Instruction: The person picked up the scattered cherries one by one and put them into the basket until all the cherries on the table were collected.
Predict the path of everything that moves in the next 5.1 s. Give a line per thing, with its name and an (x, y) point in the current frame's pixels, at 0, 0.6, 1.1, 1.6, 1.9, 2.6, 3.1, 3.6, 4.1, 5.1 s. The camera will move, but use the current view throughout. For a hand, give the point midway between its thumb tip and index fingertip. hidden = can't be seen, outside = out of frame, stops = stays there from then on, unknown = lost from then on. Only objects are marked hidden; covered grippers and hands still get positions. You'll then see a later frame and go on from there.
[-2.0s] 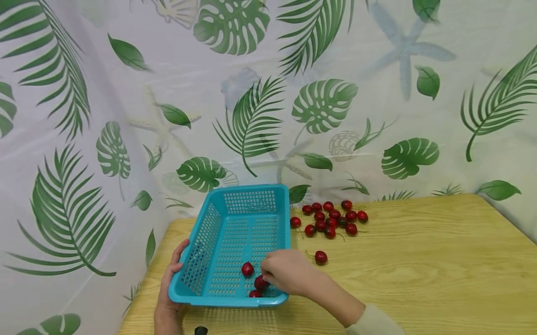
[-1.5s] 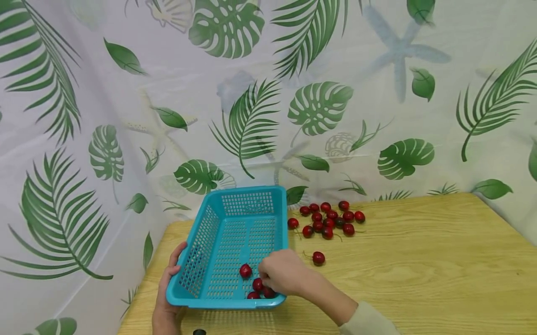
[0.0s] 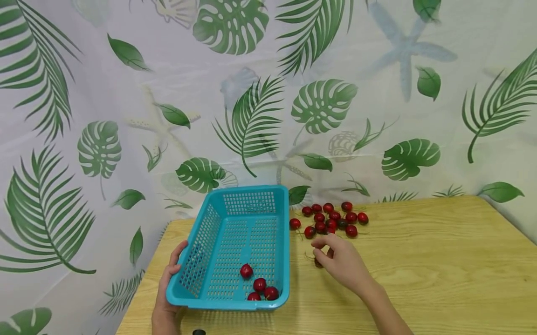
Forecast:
red cherry: (330, 234) (330, 234) (330, 234) (330, 234) (330, 234) (333, 244) (338, 255) (336, 254) (340, 242) (293, 237)
right hand: (317, 242) (334, 243) (354, 241) (350, 245) (342, 243) (346, 242) (351, 246) (351, 242) (344, 227) (302, 234)

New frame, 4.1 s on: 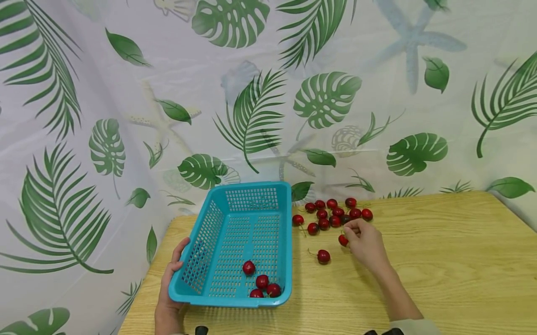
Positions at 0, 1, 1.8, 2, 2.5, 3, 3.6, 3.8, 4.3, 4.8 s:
red cherry: (344, 239) (296, 234) (275, 276) (266, 264) (277, 251) stops
right hand: (347, 224) (305, 231) (284, 256) (283, 256) (284, 256) (295, 245) (322, 238) (316, 247) (314, 257) (318, 257)

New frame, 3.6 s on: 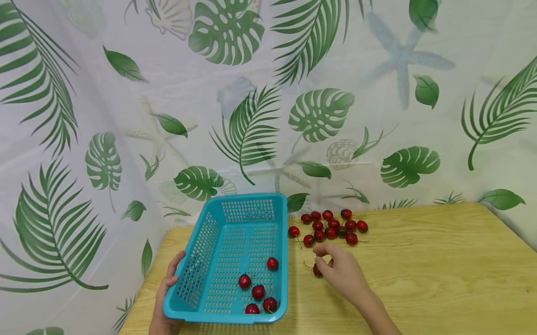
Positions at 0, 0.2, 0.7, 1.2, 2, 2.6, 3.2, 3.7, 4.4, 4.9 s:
red cherry: (318, 271) (318, 271) hidden hidden hidden (330, 273) (334, 279) (334, 277) (303, 245) (257, 254)
right hand: (317, 249) (311, 258) (310, 268) (314, 268) (319, 263) (343, 260) (348, 268) (341, 258) (320, 238) (279, 242)

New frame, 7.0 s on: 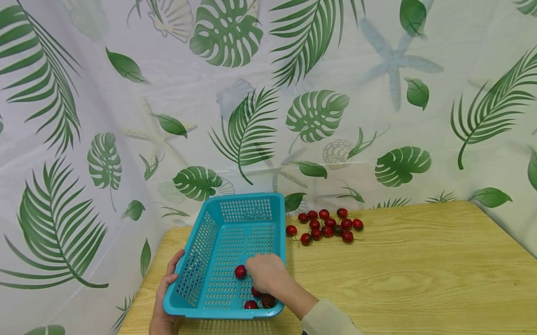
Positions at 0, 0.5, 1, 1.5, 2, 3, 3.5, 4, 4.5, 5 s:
red cherry: (347, 237) (347, 237) (347, 237) (347, 237) (347, 237) (349, 243) (348, 244) (349, 244) (345, 232) (296, 222)
right hand: (267, 270) (264, 266) (268, 237) (323, 231) (349, 230) (355, 233) (362, 240) (365, 246) (359, 240) (315, 229)

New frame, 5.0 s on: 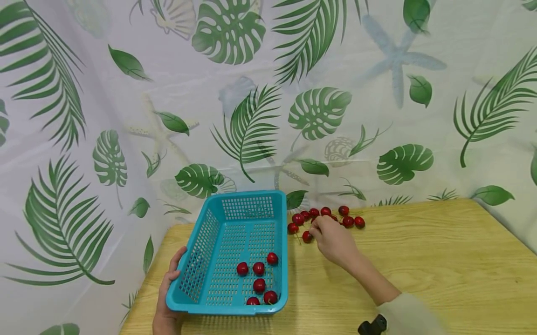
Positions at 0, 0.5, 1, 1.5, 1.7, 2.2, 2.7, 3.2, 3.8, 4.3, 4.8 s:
red cherry: (298, 220) (254, 237) (246, 263) (251, 279) stops
right hand: (317, 226) (277, 239) (270, 257) (272, 264) (271, 265) (271, 264) (267, 260) (262, 254) (259, 251) (256, 242) (266, 233)

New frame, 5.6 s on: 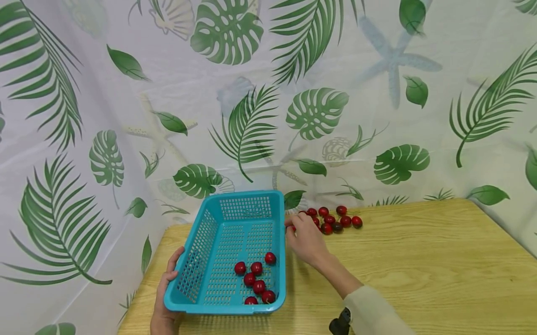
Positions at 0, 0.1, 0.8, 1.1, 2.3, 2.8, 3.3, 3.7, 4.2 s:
red cherry: (290, 228) (290, 228) (290, 228) (290, 228) (290, 228) (292, 225) (287, 207) (258, 219) (247, 250)
right hand: (294, 222) (297, 223) (315, 227) (306, 233) (305, 238) (308, 230) (303, 217) (281, 224) (266, 247)

